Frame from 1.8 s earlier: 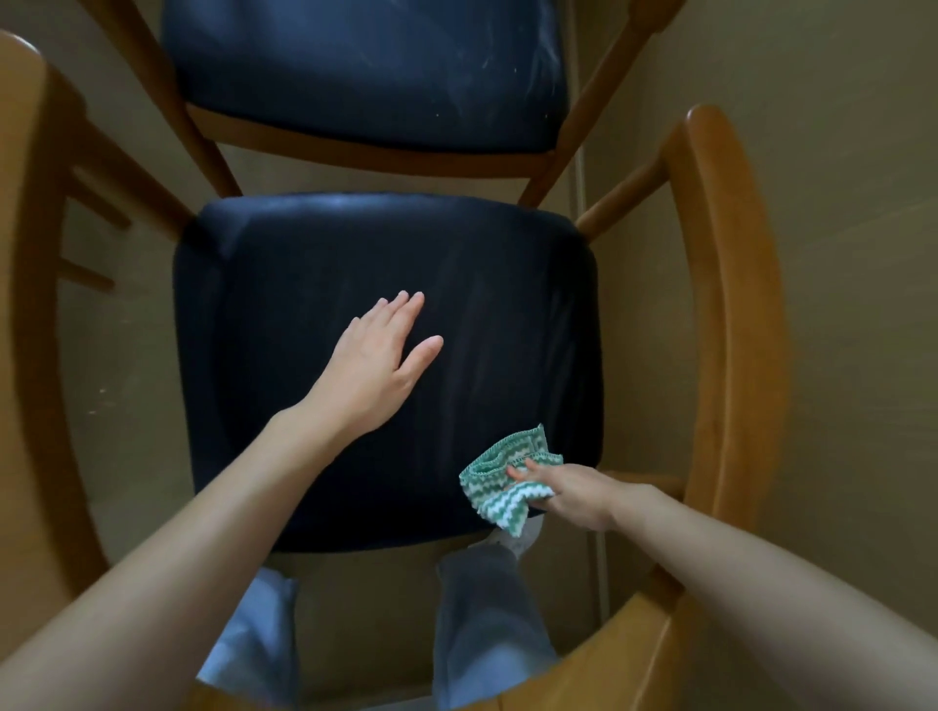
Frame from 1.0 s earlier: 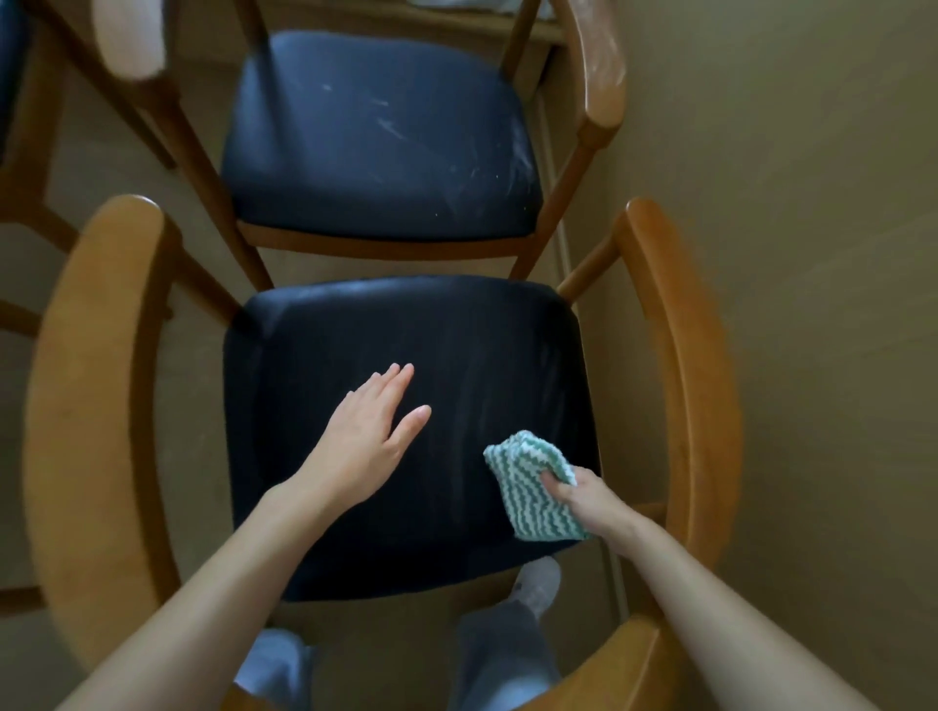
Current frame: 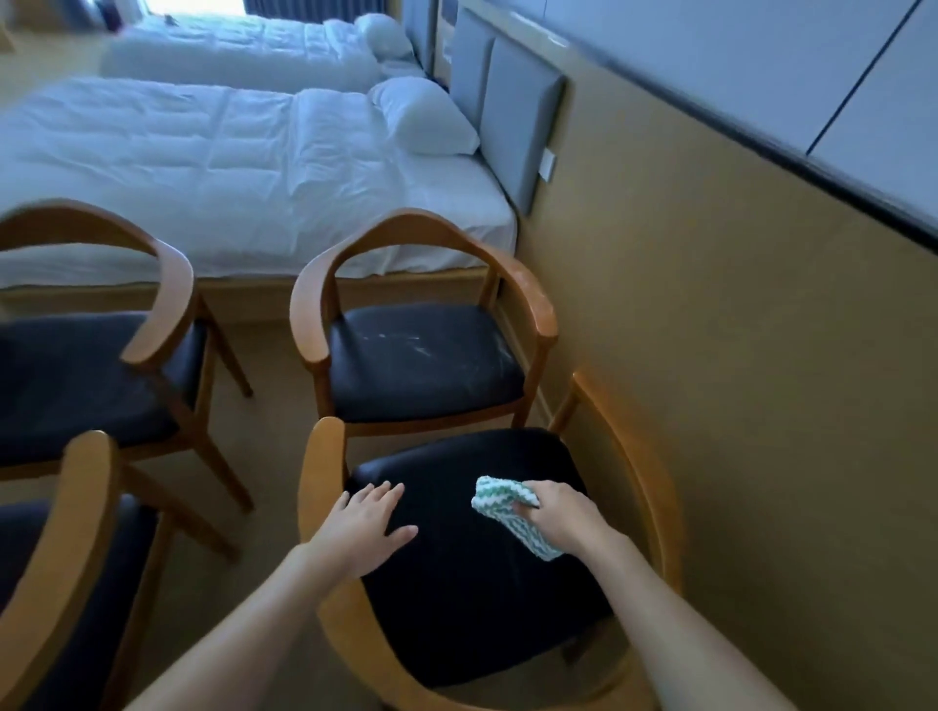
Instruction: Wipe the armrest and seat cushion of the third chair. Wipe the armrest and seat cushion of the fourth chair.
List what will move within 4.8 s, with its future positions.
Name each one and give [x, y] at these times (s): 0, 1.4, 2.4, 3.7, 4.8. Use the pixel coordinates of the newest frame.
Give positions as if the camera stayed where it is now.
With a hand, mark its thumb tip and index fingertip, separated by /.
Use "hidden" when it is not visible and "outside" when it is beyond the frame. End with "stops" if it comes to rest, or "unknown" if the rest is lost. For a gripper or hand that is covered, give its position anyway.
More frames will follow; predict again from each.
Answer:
green and white striped cloth: [511, 512] [298, 424] [413, 312] [440, 248] [395, 228]
left hand: [416, 522]/[403, 475] [172, 424]/[180, 386] [360, 286]/[380, 272] [425, 225]/[456, 222] [410, 201]/[445, 206]
right hand: [511, 498]/[510, 501] [294, 401]/[302, 408] [414, 297]/[431, 303] [444, 238]/[469, 236] [401, 219]/[426, 222]

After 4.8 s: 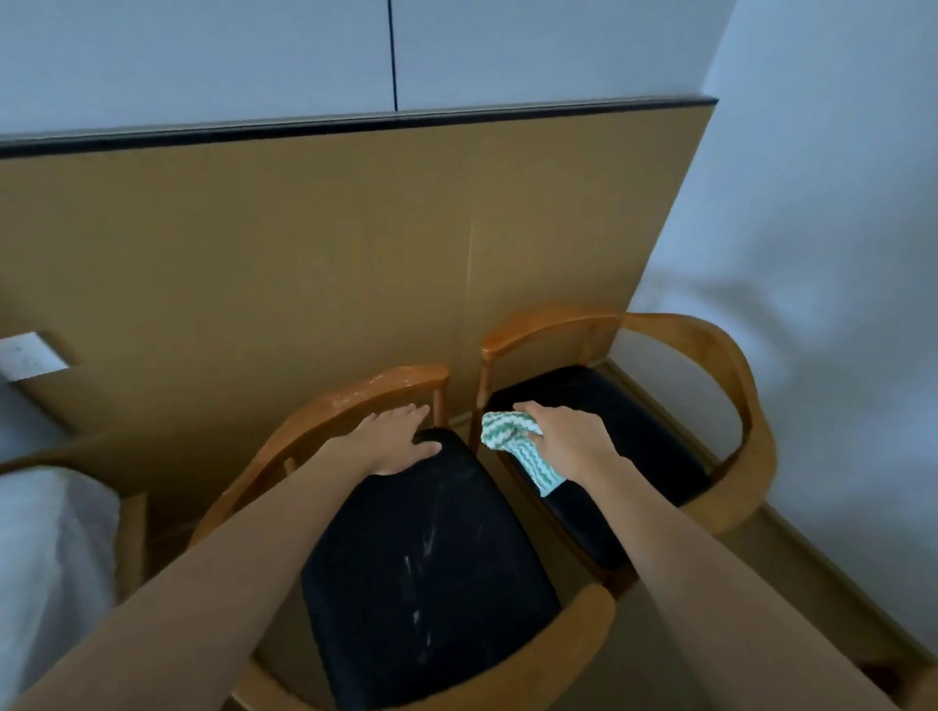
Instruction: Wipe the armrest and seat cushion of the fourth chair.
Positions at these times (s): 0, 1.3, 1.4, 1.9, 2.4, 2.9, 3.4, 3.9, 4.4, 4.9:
green and white striped cloth: [517, 444] [589, 700] [577, 677] [573, 626] [558, 636] [577, 613] [499, 692] [542, 652] [479, 703] [447, 709]
left hand: [439, 443]/[425, 401] [431, 667]/[458, 607] [431, 687]/[457, 627] [458, 706]/[479, 650] [440, 698]/[464, 654] [415, 687]/[435, 641] [404, 686]/[425, 637] [390, 690]/[411, 640] [388, 670]/[407, 629] [371, 648]/[402, 619]
right hand: [524, 424]/[514, 396] [612, 706]/[622, 694] [592, 705]/[607, 673] [548, 636]/[579, 616] [528, 656]/[560, 623] [558, 623]/[578, 585] [468, 700]/[497, 659] [522, 654]/[544, 619] [447, 704]/[478, 665] [430, 706]/[460, 673]

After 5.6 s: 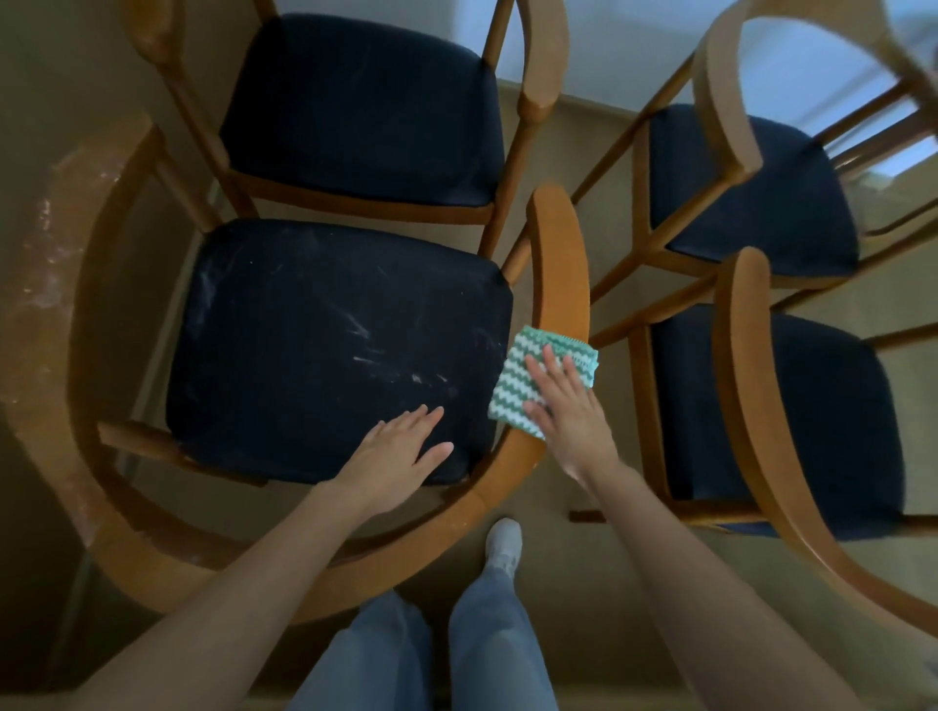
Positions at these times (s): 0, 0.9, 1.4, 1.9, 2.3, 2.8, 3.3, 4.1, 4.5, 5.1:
green and white striped cloth: [541, 380] [552, 305] [526, 205] [519, 368] [527, 218] [533, 312] [507, 408] [565, 354] [572, 260] [559, 212]
left hand: [448, 441]/[441, 402] [490, 364]/[473, 330] [461, 336]/[445, 297] [441, 371]/[426, 327] [454, 370]/[440, 328] [461, 374]/[449, 332] [450, 401]/[439, 356] [542, 372]/[529, 326] [568, 309]/[545, 263] [577, 299]/[555, 258]
right hand: [524, 397]/[530, 351] [538, 319]/[544, 275] [511, 217]/[510, 204] [491, 394]/[493, 394] [517, 242]/[511, 227] [503, 341]/[505, 342] [494, 442]/[490, 431] [564, 370]/[588, 326] [578, 258]/[589, 229] [567, 214]/[564, 189]

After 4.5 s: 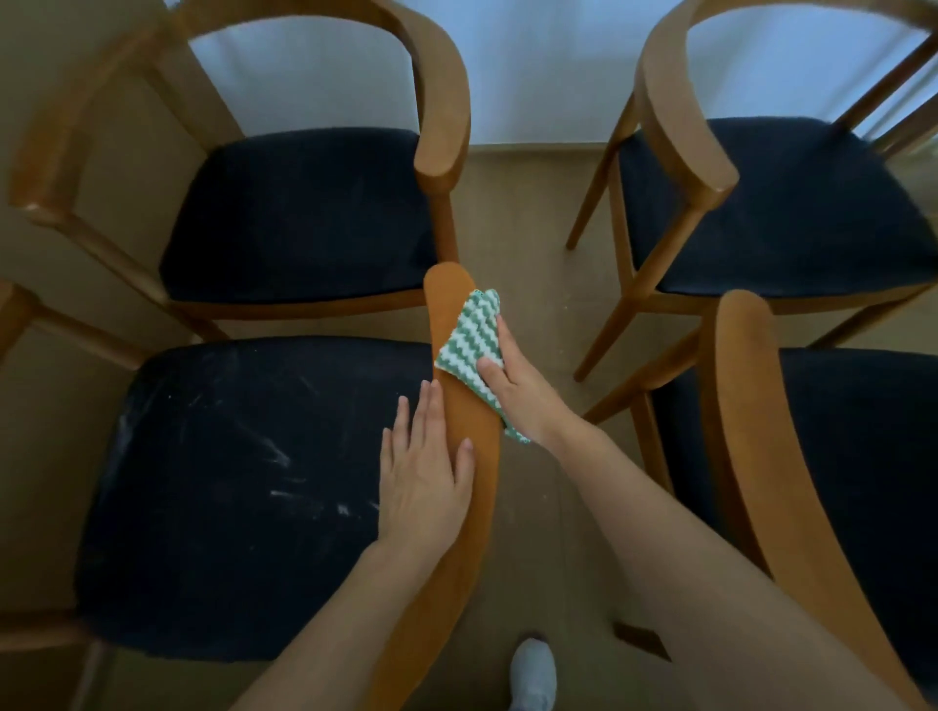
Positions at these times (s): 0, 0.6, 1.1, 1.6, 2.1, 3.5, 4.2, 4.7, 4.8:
green and white striped cloth: [478, 352] [460, 294] [497, 347] [509, 385] [485, 547] outside outside outside outside
left hand: [464, 425]/[426, 369] [468, 413]/[439, 360] [471, 412]/[445, 359] [473, 416]/[442, 362] [473, 415]/[444, 360] [236, 618]/[254, 543] outside/[60, 617] outside outside
right hand: [479, 351]/[498, 308] [465, 296]/[465, 263] [504, 351]/[491, 330] [511, 392]/[493, 370] [479, 562]/[494, 519] outside outside outside outside

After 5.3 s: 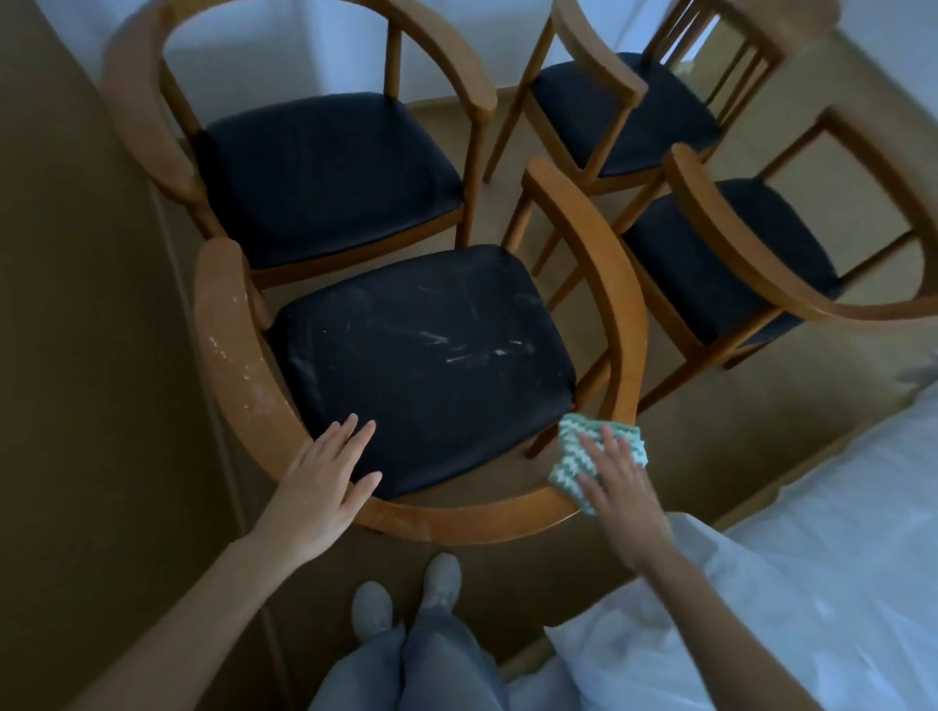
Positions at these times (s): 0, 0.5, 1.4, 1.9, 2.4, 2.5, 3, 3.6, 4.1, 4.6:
green and white striped cloth: [595, 457] [547, 498] [518, 493] [421, 508] [297, 429] [303, 440] [554, 463] [338, 479] [569, 443] [538, 472]
left hand: [379, 465]/[370, 409] [352, 502]/[341, 444] [325, 534]/[306, 473] [318, 481]/[291, 426] [281, 413]/[253, 371] [276, 408]/[248, 365] [380, 477]/[380, 453] [313, 439]/[307, 409] [424, 462]/[421, 435] [423, 454]/[416, 426]
right hand: [572, 493]/[568, 442] [514, 531]/[512, 485] [491, 496]/[491, 459] [391, 512]/[383, 486] [288, 431]/[302, 405] [297, 441]/[310, 410] [533, 481]/[523, 462] [340, 485]/[341, 452] [560, 454]/[556, 443] [526, 470]/[519, 472]

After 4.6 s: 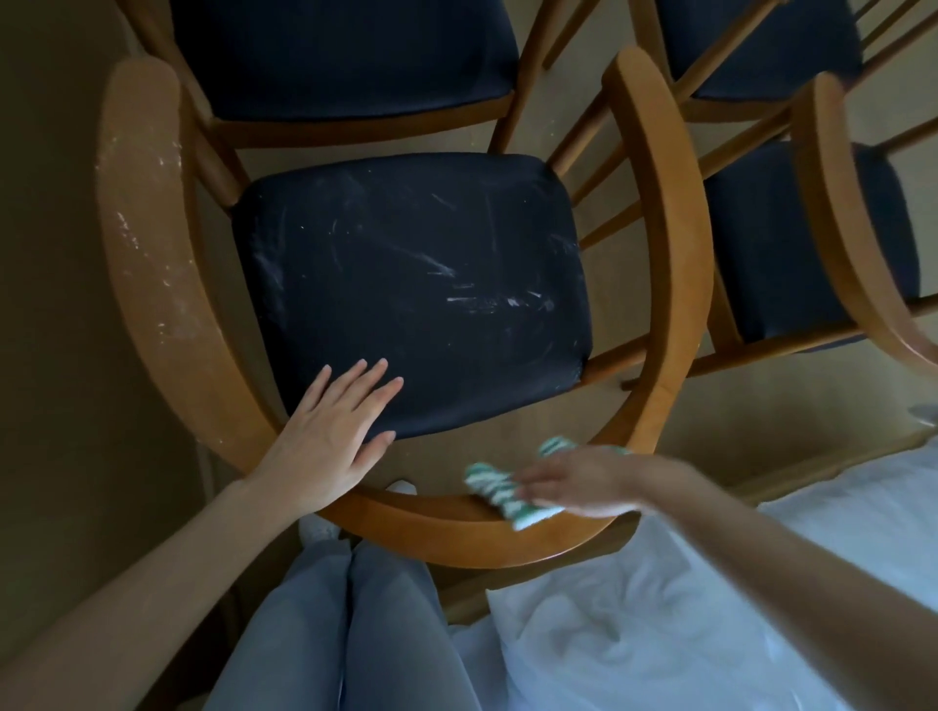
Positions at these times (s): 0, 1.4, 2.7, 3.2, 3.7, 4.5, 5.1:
green and white striped cloth: [525, 485] [344, 494] [462, 522] [617, 436] [595, 471] [633, 471] [612, 518]
left hand: [388, 433]/[388, 389] [246, 460]/[255, 397] [244, 475]/[250, 403] [335, 490]/[337, 426] [372, 510]/[368, 445] [429, 534]/[435, 452] [461, 553]/[473, 477]
right hand: [510, 485]/[501, 474] [338, 510]/[331, 457] [423, 547]/[439, 484] [591, 442]/[583, 412] [591, 482]/[591, 434] [625, 485]/[657, 447] [611, 551]/[617, 493]

